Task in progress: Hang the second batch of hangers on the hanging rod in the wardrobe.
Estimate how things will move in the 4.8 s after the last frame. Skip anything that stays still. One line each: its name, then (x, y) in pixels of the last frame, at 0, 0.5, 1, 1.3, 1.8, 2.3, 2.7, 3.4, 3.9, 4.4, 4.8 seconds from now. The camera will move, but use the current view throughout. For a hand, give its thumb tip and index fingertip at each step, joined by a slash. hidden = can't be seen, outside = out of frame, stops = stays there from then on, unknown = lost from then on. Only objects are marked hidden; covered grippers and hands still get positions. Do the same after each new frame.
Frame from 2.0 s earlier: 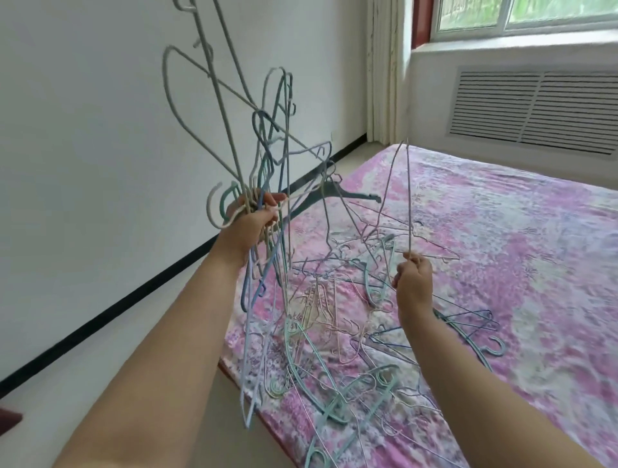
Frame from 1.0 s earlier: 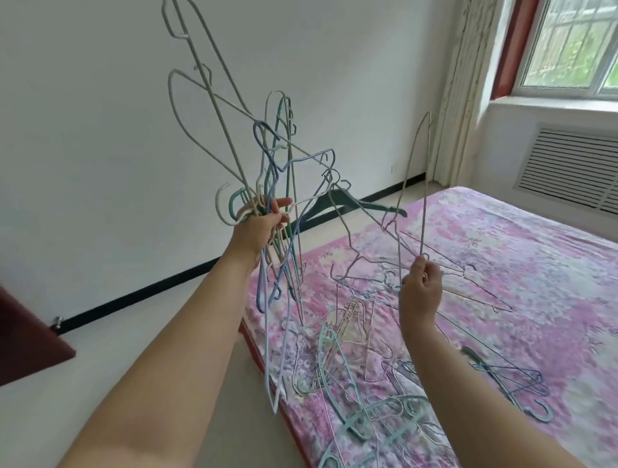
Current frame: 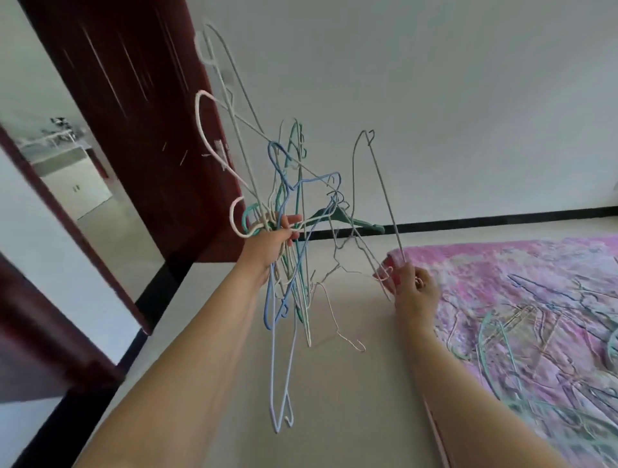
bunch of assorted hangers: (275, 224) (130, 320) outside outside hidden hidden hidden hidden hidden hidden hidden
white wire hanger: (377, 212) (225, 282) (164, 465) outside hidden hidden hidden hidden hidden hidden hidden
pale cream wire hanger: (355, 251) (223, 321) (129, 426) outside outside hidden hidden hidden outside hidden hidden
wide green plastic hanger: (334, 214) (194, 296) (63, 421) outside outside hidden hidden hidden hidden hidden hidden
blue wire hanger: (295, 207) (151, 298) outside outside hidden hidden hidden hidden hidden hidden hidden
left hand: (291, 228)/(302, 223) (151, 321)/(164, 309) outside outside unknown
right hand: (409, 263)/(396, 270) (285, 293)/(271, 297) (258, 438)/(244, 448) outside outside outside outside unknown

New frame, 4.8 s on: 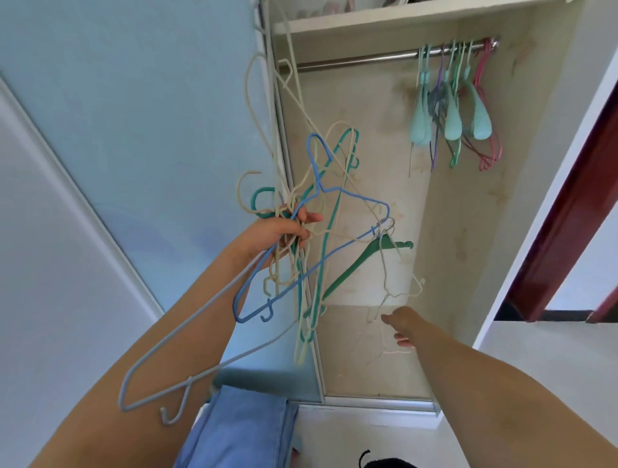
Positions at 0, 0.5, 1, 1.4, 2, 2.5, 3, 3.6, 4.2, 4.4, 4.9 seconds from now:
bunch of assorted hangers: (290, 224) (264, 224) (235, 201) (249, 196) (261, 207) (263, 209) (251, 212) (278, 238) (303, 255) (305, 256) (308, 260)
pink wire hanger: (386, 352) outside (364, 392) (345, 379) (352, 387) (329, 371) (280, 375) (394, 398) (457, 363) (442, 374) (399, 340)
pale cream wire hanger: (398, 270) (420, 294) (422, 290) (399, 273) (400, 283) (387, 291) (388, 305) (345, 307) (348, 296) (340, 298) (361, 307)
wide green plastic hanger: (381, 243) (397, 242) (382, 221) (375, 214) (379, 227) (377, 232) (367, 235) (346, 262) (334, 272) (333, 276) (348, 281)
blue wire hanger: (323, 220) (309, 211) (284, 183) (290, 181) (298, 195) (301, 197) (283, 203) (303, 236) (318, 251) (322, 249) (323, 259)
left hand: (306, 236)/(303, 223) (288, 236)/(278, 218) (257, 212)/(244, 189) (272, 205)/(259, 183) (281, 219)/(273, 202) (287, 222)/(278, 205) (275, 224)/(265, 210) (294, 251)/(288, 240) (314, 262)/(306, 259) (317, 261)/(307, 260) (323, 257)/(320, 255)
right hand: (382, 319)/(391, 319) (371, 319)/(391, 316) (362, 295)/(361, 315) (359, 309)/(348, 332) (383, 331)/(376, 330) (367, 303)/(358, 307) (341, 302)/(335, 308) (397, 340)/(412, 342) (465, 283)/(472, 252) (464, 253)/(455, 240) (404, 201)/(398, 190)

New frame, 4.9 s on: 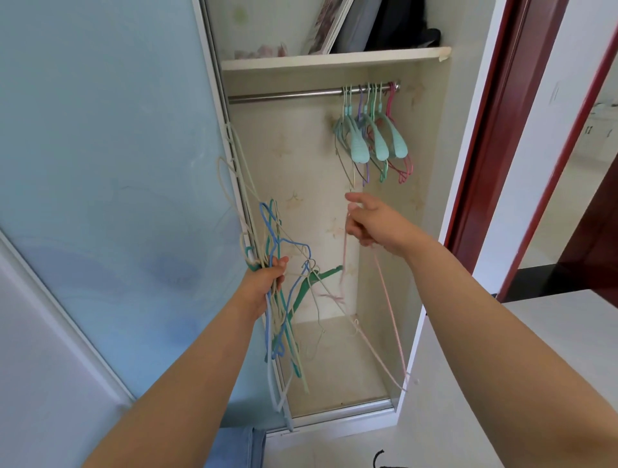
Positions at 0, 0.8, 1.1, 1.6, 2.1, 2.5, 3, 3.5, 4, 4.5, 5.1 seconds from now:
bunch of assorted hangers: (270, 268) (275, 266) (278, 250) (305, 250) (308, 242) (295, 233) (274, 204) (261, 215) (261, 230) (218, 253) (216, 268)
pink wire hanger: (367, 294) (366, 280) (358, 290) (363, 308) (371, 286) (362, 221) (330, 127) (333, 134) (327, 149) stops
pale cream wire hanger: (323, 304) (325, 309) (342, 297) (341, 288) (340, 280) (340, 275) (308, 237) (322, 243) (326, 254) (325, 301) (352, 324)
wide green plastic hanger: (309, 282) (311, 287) (315, 272) (326, 253) (323, 271) (323, 263) (298, 224) (304, 222) (314, 237) (316, 258) (312, 288)
blue wire hanger: (285, 265) (292, 268) (294, 256) (313, 248) (318, 245) (306, 238) (287, 201) (278, 214) (282, 227) (250, 245) (249, 261)
left hand: (284, 264)/(281, 262) (289, 263)/(290, 263) (290, 249)/(291, 247) (314, 244)/(313, 243) (319, 243)/(322, 240) (306, 237)/(304, 232) (285, 206)/(286, 199) (272, 218)/(276, 212) (275, 235)/(279, 232) (236, 261)/(227, 251) (230, 281)/(224, 276)
right hand: (350, 206)/(343, 197) (419, 172)/(403, 175) (427, 204)/(416, 218) (336, 298)/(354, 311) (358, 295)/(368, 304) (355, 224)/(357, 239) (324, 123)/(326, 150) (326, 136)/(329, 154) (320, 271)/(326, 274) (308, 287)/(321, 282) (322, 291)/(330, 297)

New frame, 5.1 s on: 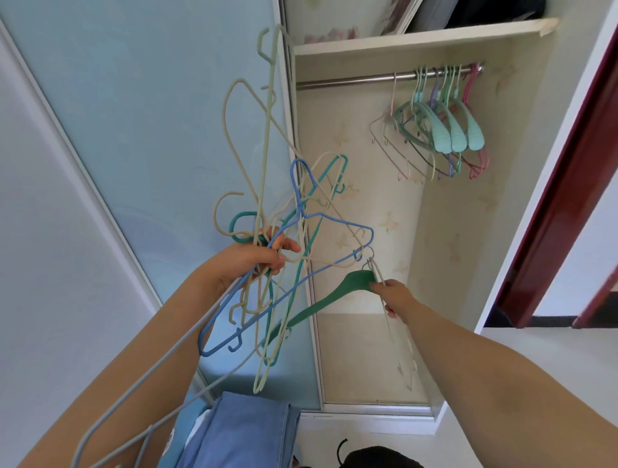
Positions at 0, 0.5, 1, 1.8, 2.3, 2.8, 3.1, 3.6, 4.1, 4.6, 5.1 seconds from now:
bunch of assorted hangers: (270, 249) (273, 250) (277, 254) (331, 264) (362, 260) (392, 263) (375, 260) (394, 275) (396, 278) (374, 258) (369, 263)
pale cream wire hanger: (398, 323) (409, 322) (408, 324) (498, 404) (494, 372) (464, 339) (501, 350) (444, 296) (451, 322) (461, 302) (500, 271)
wide green plastic hanger: (359, 281) (379, 265) (389, 260) (460, 307) (504, 299) (434, 275) (411, 282) (428, 303) (441, 307) (422, 263) (409, 271)
blue wire hanger: (301, 246) (305, 247) (301, 258) (348, 259) (367, 265) (403, 260) (381, 273) (404, 281) (411, 290) (387, 263) (379, 275)
left hand: (282, 263)/(277, 257) (288, 266)/(282, 257) (292, 261)/(285, 253) (344, 255)/(351, 250) (373, 258)/(374, 253) (405, 250)/(407, 254) (388, 252)/(386, 256) (412, 269)/(411, 273) (418, 268)/(422, 277) (384, 244)/(391, 250) (374, 251)/(382, 258)
right hand: (369, 285)/(377, 293) (385, 262)/(384, 254) (391, 257)/(396, 253) (480, 307)/(483, 311) (527, 307)/(514, 310) (452, 276)/(445, 283) (464, 268)/(470, 286) (451, 242)/(449, 253) (429, 225)/(419, 231) (461, 320)/(454, 349) (521, 333)/(518, 357)

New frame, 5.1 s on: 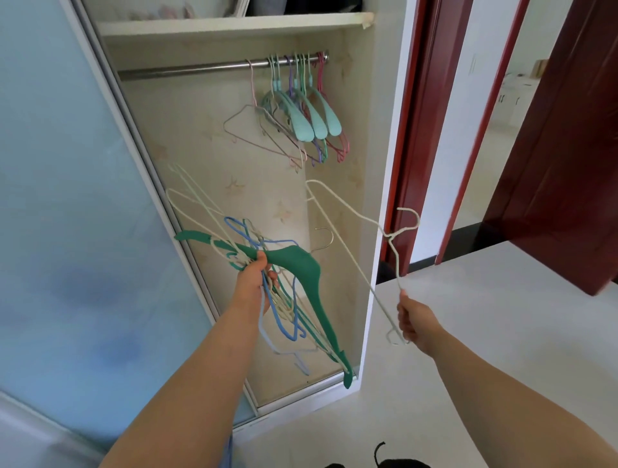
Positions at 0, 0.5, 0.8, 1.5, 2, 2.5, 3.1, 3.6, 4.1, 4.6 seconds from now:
bunch of assorted hangers: (261, 265) (256, 265) (248, 252) (217, 200) (222, 206) (233, 215) (233, 225) (226, 202) (205, 181) (226, 193)
pale cream wire hanger: (372, 246) (324, 232) (282, 198) (249, 125) (278, 129) (273, 131) stops
wide green plastic hanger: (301, 263) (294, 269) (287, 260) (260, 198) (263, 196) (280, 184) (292, 201) (261, 105) (256, 94) (262, 94)
blue wire hanger: (273, 275) (265, 273) (260, 256) (235, 202) (240, 210) (253, 212) (246, 224) (243, 197) (212, 179) (219, 178)
left hand: (264, 252)/(273, 257) (264, 250)/(266, 256) (261, 239)/(260, 243) (228, 187)/(230, 191) (228, 192)/(235, 199) (236, 205)/(240, 204) (232, 216)/(237, 220) (235, 195)/(240, 192) (219, 179)/(219, 174) (236, 178)/(238, 174)
right hand: (399, 291)/(400, 313) (356, 262)/(345, 250) (320, 200)/(307, 192) (269, 114)/(259, 115) (297, 132)/(293, 131) (315, 227)/(315, 234) (316, 236)/(320, 243) (285, 153)/(281, 140) (279, 123)/(274, 111) (216, 187)/(229, 213)

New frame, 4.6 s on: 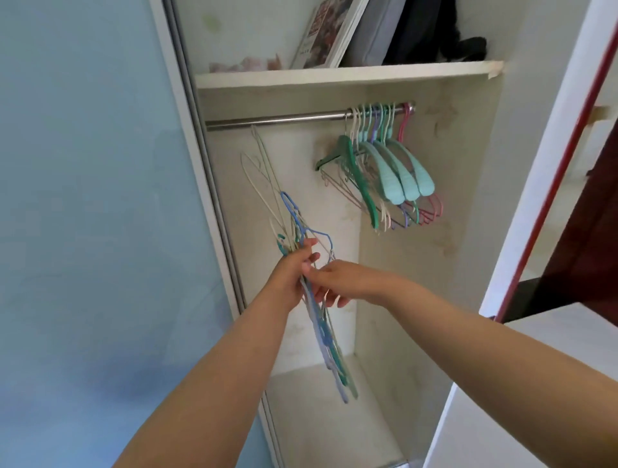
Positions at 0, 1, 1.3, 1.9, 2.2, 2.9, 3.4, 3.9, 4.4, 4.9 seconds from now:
bunch of assorted hangers: (303, 265) (289, 267) (279, 268) (284, 253) (283, 258) (304, 283) (308, 291) (311, 309) (288, 326) (297, 318)
blue wire hanger: (314, 261) (354, 266) (337, 245) (333, 158) (354, 173) (358, 176) stops
cream wire hanger: (311, 254) (309, 261) (294, 262) (302, 249) (306, 243) (341, 258) (356, 269) (362, 295) (363, 324) (337, 281)
left hand: (315, 247)/(319, 242) (295, 263)/(302, 256) (289, 264)/(296, 259) (297, 245)/(301, 242) (293, 251)/(298, 244) (312, 277)/(317, 266) (317, 275)/(326, 274) (314, 318)/(334, 302) (293, 311)/(291, 311) (300, 277)/(300, 294)
right hand: (299, 264)/(310, 296) (379, 274)/(375, 270) (371, 257)/(367, 249) (364, 172)/(357, 161) (378, 191)/(378, 176) (341, 287)/(344, 297) (349, 289)/(354, 305) (366, 280)/(342, 254) (379, 285)/(406, 279) (382, 277)/(387, 282)

